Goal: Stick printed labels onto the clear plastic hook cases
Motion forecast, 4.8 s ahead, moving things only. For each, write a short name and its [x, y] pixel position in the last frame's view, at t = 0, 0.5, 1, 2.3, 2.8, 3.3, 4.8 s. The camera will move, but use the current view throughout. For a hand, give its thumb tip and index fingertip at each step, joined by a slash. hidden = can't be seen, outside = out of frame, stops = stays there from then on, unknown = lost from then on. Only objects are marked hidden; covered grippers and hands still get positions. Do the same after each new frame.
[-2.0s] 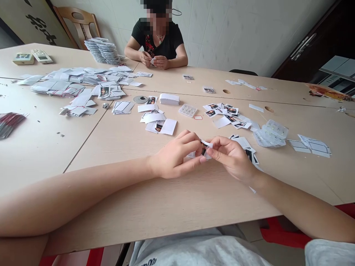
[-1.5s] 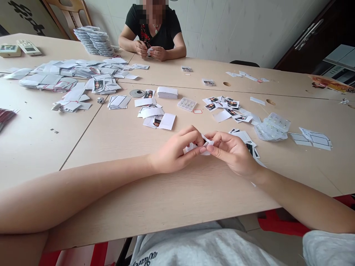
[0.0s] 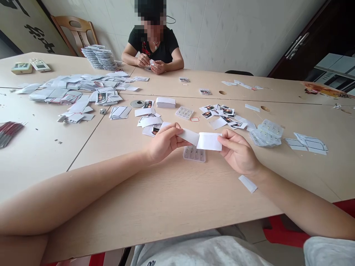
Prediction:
black printed label: [189, 137] [187, 131] [186, 133] [209, 130] [204, 145] [201, 143] [196, 127]
white backing paper: [210, 141] [210, 136] [213, 125] [209, 123] stops
clear plastic hook case: [195, 154] [195, 154] [195, 154] [195, 154] [195, 154] [195, 154] [190, 134]
left hand: [183, 130]/[180, 134] [181, 126]/[175, 131] [181, 127]/[176, 131] [202, 157]/[196, 141] [198, 151]/[192, 157] [199, 150]/[192, 157] [194, 145]/[186, 124]
right hand: [218, 139]/[226, 144] [218, 135]/[224, 140] [224, 126]/[228, 129] [229, 128]/[224, 128] [203, 151]/[208, 136] [206, 146]/[206, 148] [199, 126]/[201, 132]

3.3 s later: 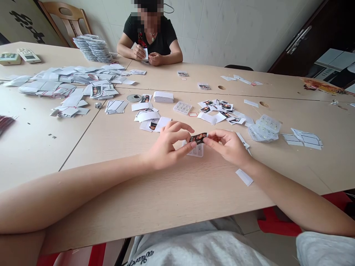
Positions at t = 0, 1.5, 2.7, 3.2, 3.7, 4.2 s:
black printed label: [198, 137] [194, 121] [190, 128] stops
clear plastic hook case: [195, 149] [187, 128] [187, 134] [188, 133] [191, 134] [190, 135]
left hand: [196, 144]/[189, 151] [192, 139]/[184, 118] [185, 128]/[184, 131] [184, 126]/[179, 128] stops
right hand: [204, 140]/[203, 142] [196, 120]/[199, 127] [196, 128]/[196, 133] [196, 126]/[198, 133] [197, 126]/[203, 134] [195, 126]/[203, 136]

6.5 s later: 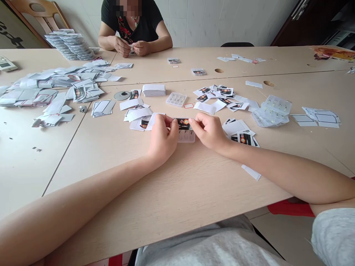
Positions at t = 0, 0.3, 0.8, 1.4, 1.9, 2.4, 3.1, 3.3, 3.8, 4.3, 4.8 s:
black printed label: [184, 124] [184, 124] [187, 123] [190, 119] [196, 123] [191, 129] [165, 63] stops
clear plastic hook case: [186, 133] [187, 133] [186, 131] [189, 127] [193, 129] [190, 137] [165, 63] stops
clear plastic hook case: [277, 105] [277, 105] [277, 105] [277, 105] [277, 105] [277, 105] [277, 105] [277, 105] [280, 94] [182, 146] [187, 144]
left hand: [175, 123]/[172, 125] [175, 122]/[172, 124] [185, 118]/[184, 120] [187, 123]/[194, 123] [189, 126]/[196, 125] [175, 111]/[188, 131] [181, 116]/[189, 127] [187, 122]/[189, 127] [187, 121]/[188, 121] [181, 125]/[176, 118] [182, 153]/[196, 142]
right hand: [191, 121]/[203, 130] [191, 120]/[206, 130] [194, 121]/[211, 132] [194, 122]/[213, 128] [201, 111]/[200, 118] [194, 119]/[192, 119] [227, 83]/[227, 79] [268, 104]/[267, 86] [269, 105]/[270, 79] [220, 137]/[210, 121] unknown

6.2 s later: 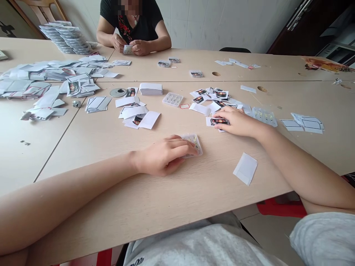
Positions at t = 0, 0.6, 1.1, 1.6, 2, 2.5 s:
clear plastic hook case: [191, 145] [192, 148] [186, 150] stops
printed label on white backing: [220, 121] [217, 111] [190, 131] [179, 130] [184, 137] [184, 139]
left hand: [182, 160]/[199, 158] [182, 162]/[197, 167] [188, 137]/[188, 140] [185, 136]/[181, 138] [186, 144]/[184, 142] [184, 146]/[184, 147]
right hand: [215, 126]/[211, 119] [213, 115]/[218, 113] [188, 130]/[191, 128] [186, 148]/[179, 134] [190, 145]/[188, 145] [190, 147]/[190, 149]

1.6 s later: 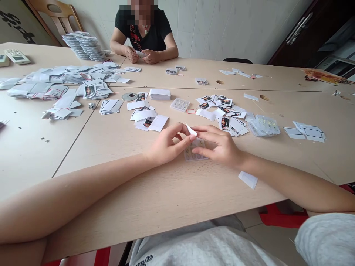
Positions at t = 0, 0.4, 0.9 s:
printed label on white backing: [192, 132] [196, 138] [196, 140]
left hand: [195, 138]/[190, 140] [195, 146]/[193, 144] [193, 148]/[193, 148]
right hand: [195, 149]/[189, 136] [199, 146]/[197, 147] [198, 149]/[199, 150]

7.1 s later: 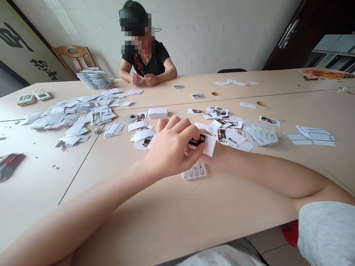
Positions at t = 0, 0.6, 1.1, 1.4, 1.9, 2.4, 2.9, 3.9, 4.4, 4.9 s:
printed label on white backing: [201, 142] [185, 130] [186, 133] [187, 133] [186, 130] [182, 125] [190, 137] [187, 136] stops
left hand: [202, 144]/[194, 145] [182, 133]/[179, 134] [179, 134]/[180, 136] [180, 130]/[178, 134] [173, 125]/[171, 129] [172, 129]/[171, 130] [182, 143]/[186, 144] [185, 143]/[188, 145] stops
right hand: [184, 140]/[193, 142] [185, 133]/[184, 130] [188, 132]/[192, 136] [191, 131]/[196, 135] [192, 129]/[194, 131] [195, 123]/[193, 132] [191, 130]/[188, 133] [191, 133]/[192, 136] stops

